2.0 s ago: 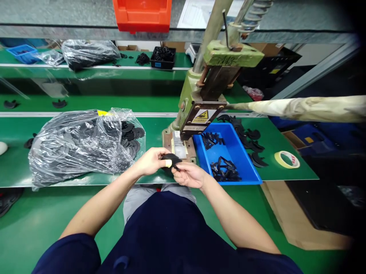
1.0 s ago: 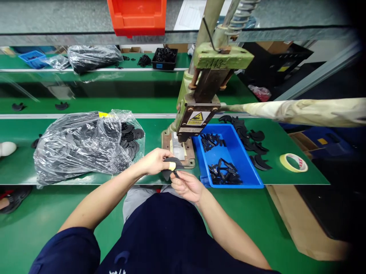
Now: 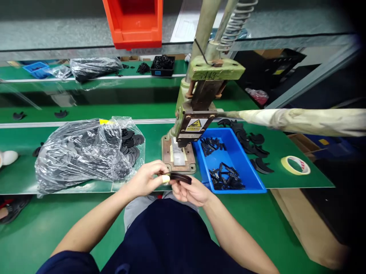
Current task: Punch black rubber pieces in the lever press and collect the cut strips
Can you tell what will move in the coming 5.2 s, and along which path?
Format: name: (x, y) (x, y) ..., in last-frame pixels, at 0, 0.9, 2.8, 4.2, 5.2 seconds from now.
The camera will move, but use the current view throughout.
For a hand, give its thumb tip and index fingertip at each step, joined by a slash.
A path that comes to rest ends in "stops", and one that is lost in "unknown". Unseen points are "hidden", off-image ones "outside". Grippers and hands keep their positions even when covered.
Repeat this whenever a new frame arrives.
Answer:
black curved rubber piece with tab: (178, 178) (169, 188) (89, 112) stops
small black strip: hidden hidden hidden (182, 180) (175, 149)
left hand: (168, 178)/(166, 177) (156, 182)/(163, 181) (125, 105)/(121, 104) (177, 181)/(180, 179) (171, 149)/(174, 151)
right hand: (180, 179)/(172, 182) (169, 185)/(169, 187) (214, 168)/(211, 170) (185, 184)/(187, 181) (207, 170)/(204, 169)

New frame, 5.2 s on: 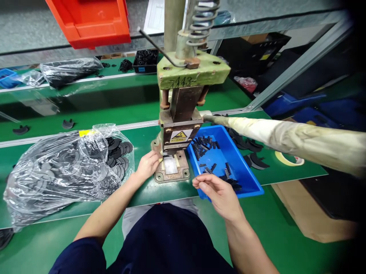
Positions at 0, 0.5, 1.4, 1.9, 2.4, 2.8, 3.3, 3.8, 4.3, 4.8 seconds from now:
tape-wrapped press lever: (274, 134) (251, 147) (216, 167) (220, 169) (216, 169) (218, 165) (228, 163) (228, 162) stops
thin dark rubber crescent: hidden hidden hidden hidden (150, 195) (142, 178) (163, 163) stops
left hand: (160, 159)/(164, 159) (160, 160)/(167, 158) (125, 163)/(127, 160) (146, 177)/(146, 167) (152, 211)/(151, 195) (144, 181)/(144, 180) (168, 157)/(159, 156) (167, 155)/(158, 156) (165, 158)/(161, 157) (160, 160)/(162, 154)

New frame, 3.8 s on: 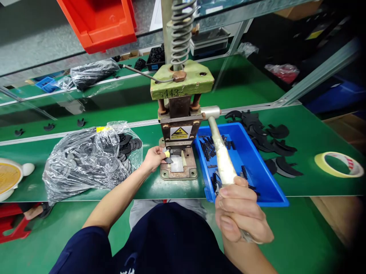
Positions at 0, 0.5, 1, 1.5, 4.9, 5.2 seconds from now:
tape-wrapped press lever: (225, 161) (224, 162) (223, 163) (224, 161) (239, 170) (310, 141)
left hand: (173, 153)/(164, 153) (172, 155)/(167, 154) (167, 157)/(168, 152) (163, 153)/(162, 150) unknown
right hand: (225, 213)/(226, 220) (225, 213)/(228, 224) (221, 214)/(230, 228) (224, 212)/(224, 222) (240, 230)/(282, 237) unknown

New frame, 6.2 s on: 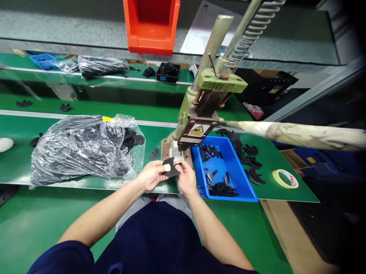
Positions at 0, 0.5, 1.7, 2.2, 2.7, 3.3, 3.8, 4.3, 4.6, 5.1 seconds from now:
black curved rubber piece with tab: (171, 167) (167, 163) (106, 105) (107, 102) (109, 105) stops
small black strip: hidden hidden hidden hidden hidden hidden (215, 174) (189, 181) (181, 184) (177, 186)
thin dark rubber crescent: (154, 155) (154, 155) (154, 155) (154, 155) (155, 145) hidden hidden (155, 159) stops
left hand: (171, 165)/(167, 167) (163, 167)/(166, 165) (110, 102)/(109, 103) (107, 104)/(106, 102) (152, 149)/(153, 144) (152, 164)/(156, 161) (154, 163)/(155, 161) (185, 184)/(188, 180) (174, 187)/(179, 186) (169, 187)/(174, 186)
right hand: (176, 164)/(175, 164) (169, 164)/(170, 167) (164, 162)/(165, 161) (170, 163)/(169, 167) (208, 167)/(209, 162) (204, 175)/(205, 171) (214, 172)/(215, 173) (189, 184)/(190, 181) (181, 188)/(184, 183) (178, 190)/(180, 186)

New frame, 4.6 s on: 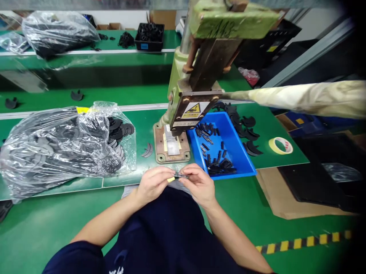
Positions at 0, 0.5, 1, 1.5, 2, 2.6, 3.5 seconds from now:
tape-wrapped press lever: (292, 96) (292, 96) (292, 96) (292, 96) (292, 96) (235, 135) (232, 137)
small black strip: (179, 175) (174, 177) (174, 167) (170, 137) (174, 138) (173, 137) hidden
thin dark rubber crescent: (148, 151) (148, 151) (148, 151) hidden hidden hidden (152, 158)
left hand: (171, 180)/(177, 178) (166, 180)/(171, 178) (169, 168)/(172, 167) (166, 138)/(167, 138) (170, 144)/(171, 140) (169, 143)/(171, 140) (157, 177)/(155, 164)
right hand: (180, 179)/(182, 173) (177, 181)/(178, 176) (175, 169)/(176, 167) (196, 169)/(193, 166) (242, 146)/(253, 132) (244, 176)/(240, 179) (227, 176)/(229, 183)

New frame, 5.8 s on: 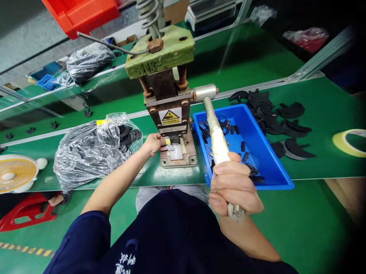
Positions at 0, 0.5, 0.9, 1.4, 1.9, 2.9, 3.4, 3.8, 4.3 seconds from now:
black curved rubber piece with tab: hidden hidden hidden hidden (134, 137) (145, 144) (168, 149) (168, 149) (151, 154)
left hand: (172, 142)/(165, 140) (170, 143)/(168, 139) (172, 142)/(169, 139) (131, 149)/(131, 147) (133, 140)/(131, 138) (146, 142)/(144, 138) (169, 146)/(164, 142) (167, 144)/(163, 141) (150, 157)/(147, 152)

